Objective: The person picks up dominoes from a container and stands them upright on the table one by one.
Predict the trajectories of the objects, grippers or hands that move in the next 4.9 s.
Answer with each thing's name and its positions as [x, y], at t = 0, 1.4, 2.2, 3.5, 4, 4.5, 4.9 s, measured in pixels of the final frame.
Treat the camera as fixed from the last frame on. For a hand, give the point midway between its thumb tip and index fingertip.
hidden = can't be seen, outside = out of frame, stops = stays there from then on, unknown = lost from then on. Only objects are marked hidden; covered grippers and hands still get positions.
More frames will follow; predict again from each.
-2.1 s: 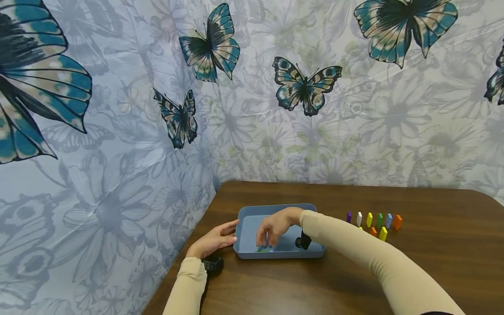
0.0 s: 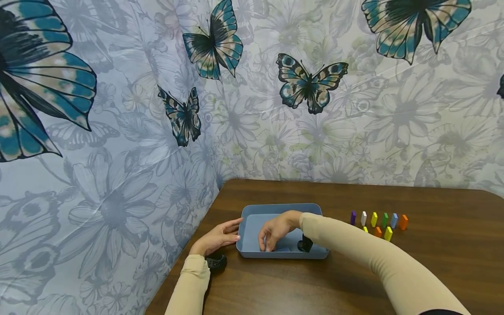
green domino: hidden [273, 228] [323, 222] [397, 218] [403, 226] [400, 230] [401, 231]
right hand: [266, 255] [277, 230] [328, 219] [397, 209] [405, 220] [401, 227] [401, 227]

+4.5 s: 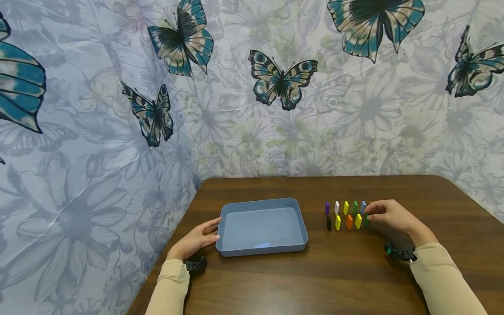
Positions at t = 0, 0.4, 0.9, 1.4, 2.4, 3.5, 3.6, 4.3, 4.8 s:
right hand: [367, 217] [367, 218] [367, 207] [320, 199] [261, 240] [269, 250] stops

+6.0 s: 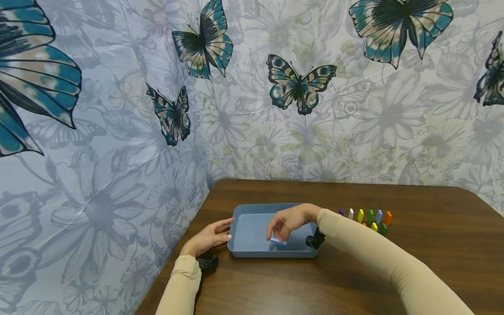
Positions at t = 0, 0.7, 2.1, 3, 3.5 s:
light blue domino: [278, 242] [293, 227] [394, 228] [393, 235] [392, 234]
right hand: [275, 243] [291, 230] [395, 227] [395, 237] [394, 238]

